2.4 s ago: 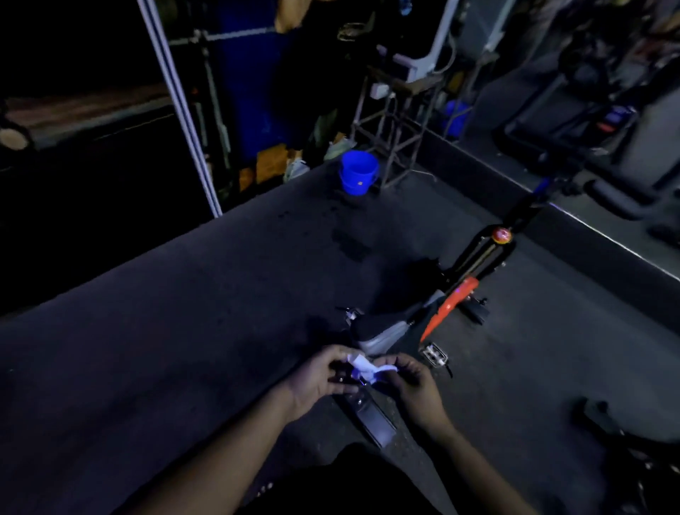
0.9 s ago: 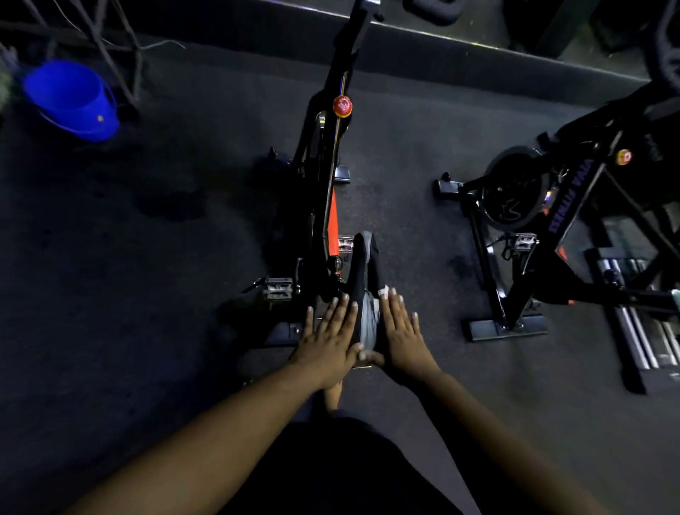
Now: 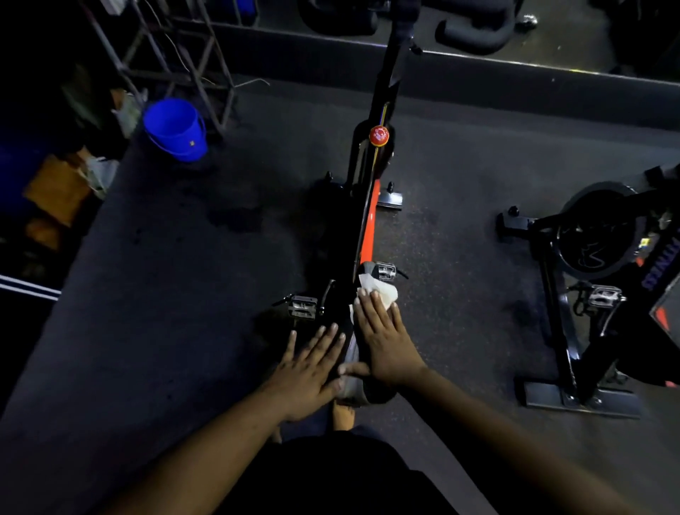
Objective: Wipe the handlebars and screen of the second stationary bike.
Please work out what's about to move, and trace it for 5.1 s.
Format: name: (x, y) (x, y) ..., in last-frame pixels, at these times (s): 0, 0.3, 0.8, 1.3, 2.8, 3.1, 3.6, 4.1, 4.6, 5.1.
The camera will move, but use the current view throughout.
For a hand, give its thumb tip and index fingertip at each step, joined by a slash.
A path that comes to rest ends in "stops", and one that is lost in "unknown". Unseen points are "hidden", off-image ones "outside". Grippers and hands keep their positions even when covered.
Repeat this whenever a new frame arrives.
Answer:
white cleaning wipe: (378, 290) (365, 260) (358, 308) (361, 367) (392, 344) (361, 332) (371, 347) (329, 357) (299, 236) (250, 134)
left hand: (341, 382)/(342, 335) (345, 381)/(341, 334) (304, 393)/(283, 350) (290, 396)/(291, 335) (323, 389)/(333, 338) (316, 381)/(329, 336) (287, 337)/(318, 299) (292, 347)/(327, 317) (293, 237)/(296, 235) (250, 125)/(251, 130)
right hand: (337, 367)/(357, 303) (338, 311)/(349, 283) (334, 365)/(338, 322) (325, 426)/(352, 360) (324, 366)/(366, 332) (329, 344)/(376, 323) (311, 350)/(353, 329) (306, 359)/(319, 336) (298, 244)/(312, 235) (259, 135)/(252, 129)

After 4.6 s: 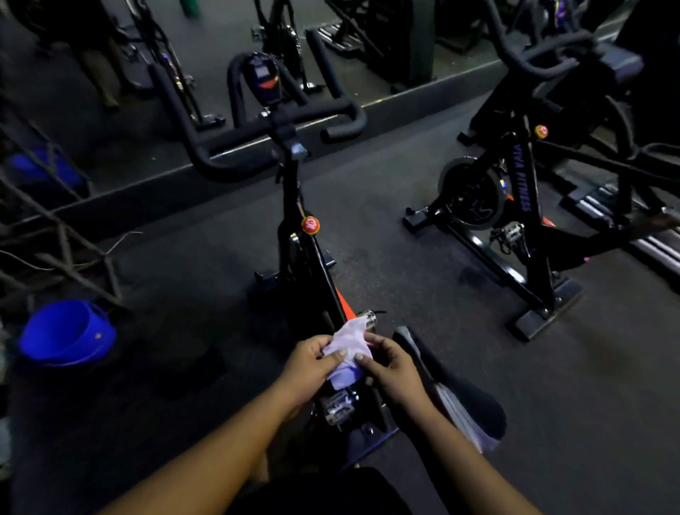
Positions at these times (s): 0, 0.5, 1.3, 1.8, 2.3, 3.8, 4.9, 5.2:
white cleaning wipe: (348, 351) (244, 299) (178, 269) (155, 261) (124, 254) (198, 169) (260, 150) (256, 149)
left hand: (342, 355)/(346, 353) (234, 291)/(238, 294) (171, 273)/(179, 263) (128, 238)/(143, 247) (123, 240)/(122, 235) (188, 155)/(189, 149) (208, 158)/(213, 123) (209, 157)/(215, 123)
right hand: (355, 358)/(358, 343) (257, 294)/(247, 294) (180, 250)/(179, 240) (174, 248)/(176, 242) (135, 253)/(142, 236) (195, 160)/(207, 161) (214, 183)/(248, 169) (213, 186)/(246, 169)

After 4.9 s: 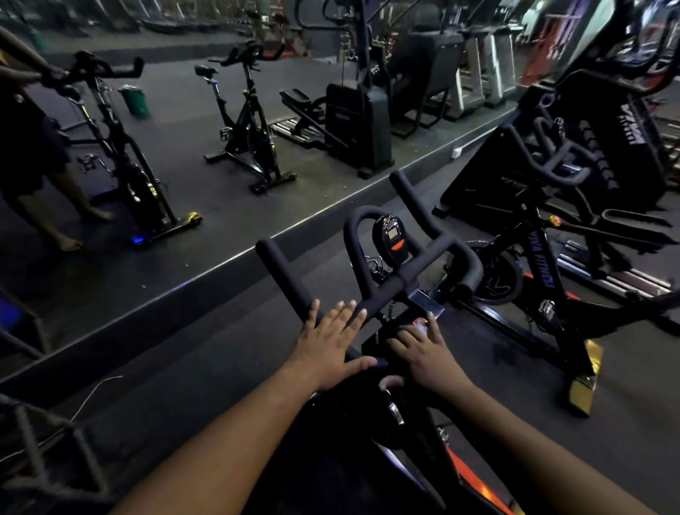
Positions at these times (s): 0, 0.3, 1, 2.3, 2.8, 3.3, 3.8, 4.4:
white cleaning wipe: (421, 328) (419, 328) (416, 331) hidden hidden (362, 340) (339, 326) (379, 289)
left hand: (374, 357)/(361, 304) (375, 354)/(362, 303) (375, 357)/(361, 304) (367, 343)/(360, 301) (331, 337)/(320, 288) (331, 341)/(321, 290) (323, 343)/(322, 289) (330, 341)/(323, 291)
right hand: (378, 383)/(395, 346) (385, 392)/(395, 347) (386, 392)/(399, 341) (375, 362)/(374, 354) (369, 374)/(361, 341) (380, 355)/(369, 329) (339, 369)/(327, 346) (368, 306)/(365, 298)

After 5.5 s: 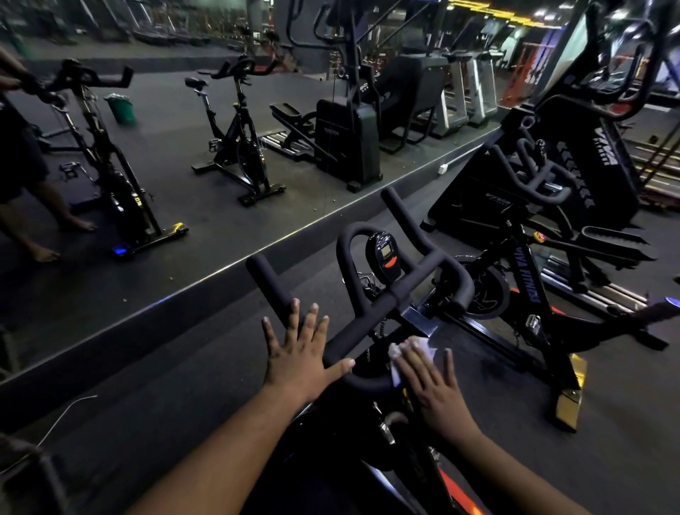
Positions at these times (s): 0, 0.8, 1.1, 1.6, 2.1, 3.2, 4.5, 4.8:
white cleaning wipe: (412, 354) (411, 352) (413, 343) (422, 336) (454, 297) (463, 275) (464, 275) (465, 262)
left hand: (352, 358)/(322, 311) (351, 359)/(323, 315) (350, 358)/(322, 314) (380, 345)/(352, 293) (387, 320)/(358, 290) (387, 319)/(361, 293) stops
right hand: (380, 420)/(395, 361) (367, 417)/(391, 364) (369, 399)/(392, 372) (433, 360)/(413, 346) (453, 316)/(449, 295) (463, 288)/(448, 272) (456, 300)/(458, 271) (463, 269)/(460, 269)

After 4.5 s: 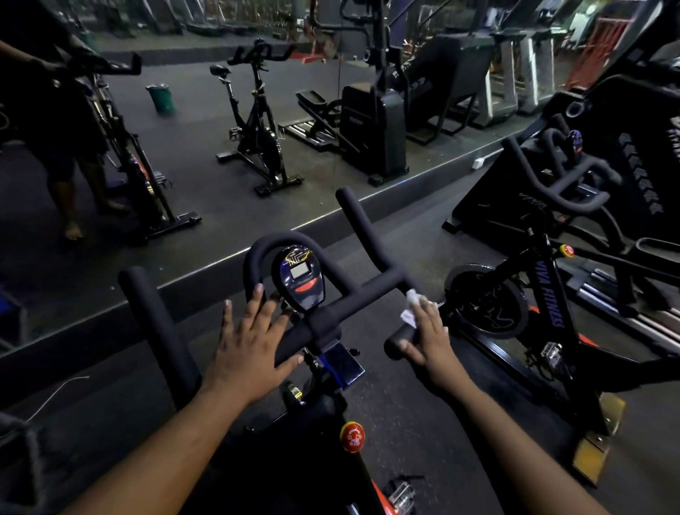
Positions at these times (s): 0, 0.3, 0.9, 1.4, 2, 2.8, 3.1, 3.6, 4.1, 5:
white cleaning wipe: (412, 307) (426, 287) (367, 283) (347, 298) (337, 302) (380, 278) (367, 284) (366, 211) (376, 232) (355, 191)
left hand: (298, 354)/(277, 318) (297, 356)/(277, 321) (299, 355)/(279, 321) (297, 358)/(281, 319) (295, 359)/(279, 312) (301, 354)/(276, 313) (293, 342)/(261, 294) (303, 320)/(264, 272) (308, 317)/(270, 270) (303, 314)/(253, 271)
right hand: (392, 340)/(411, 299) (420, 296)/(420, 295) (376, 297)/(361, 278) (332, 326)/(329, 304) (322, 335)/(318, 308) (387, 280)/(383, 265) (362, 303)/(356, 284) (378, 226)/(369, 204) (375, 249)/(363, 241) (358, 215)/(341, 189)

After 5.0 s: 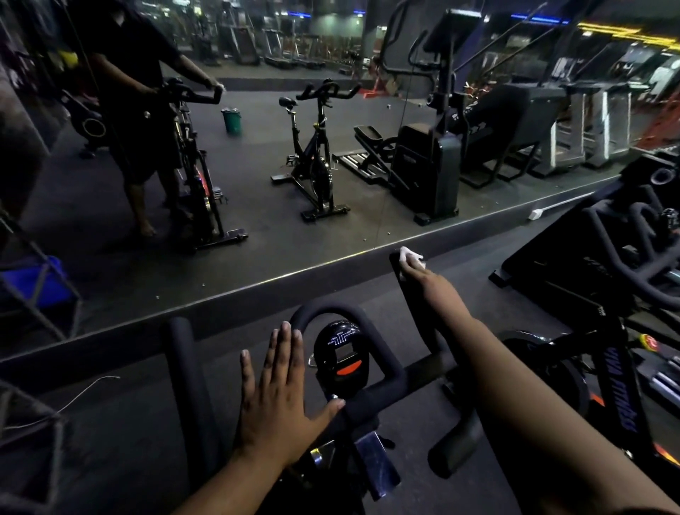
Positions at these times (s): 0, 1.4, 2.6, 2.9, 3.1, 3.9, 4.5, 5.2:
white cleaning wipe: (411, 258) (410, 256) (396, 356) (396, 360) (390, 394) (290, 379) (354, 358) (340, 318)
left hand: (340, 397)/(293, 336) (340, 394)/(290, 335) (328, 406)/(289, 345) (315, 426)/(282, 364) (310, 438)/(281, 375) (263, 457)/(244, 378) (299, 461)/(280, 386) (300, 458)/(279, 385)
right hand: (411, 284)/(397, 254) (413, 286)/(403, 256) (398, 391)/(376, 350) (376, 387)/(385, 378) (366, 415)/(356, 384) (285, 453)/(272, 424) (335, 416)/(338, 363) (305, 397)/(331, 328)

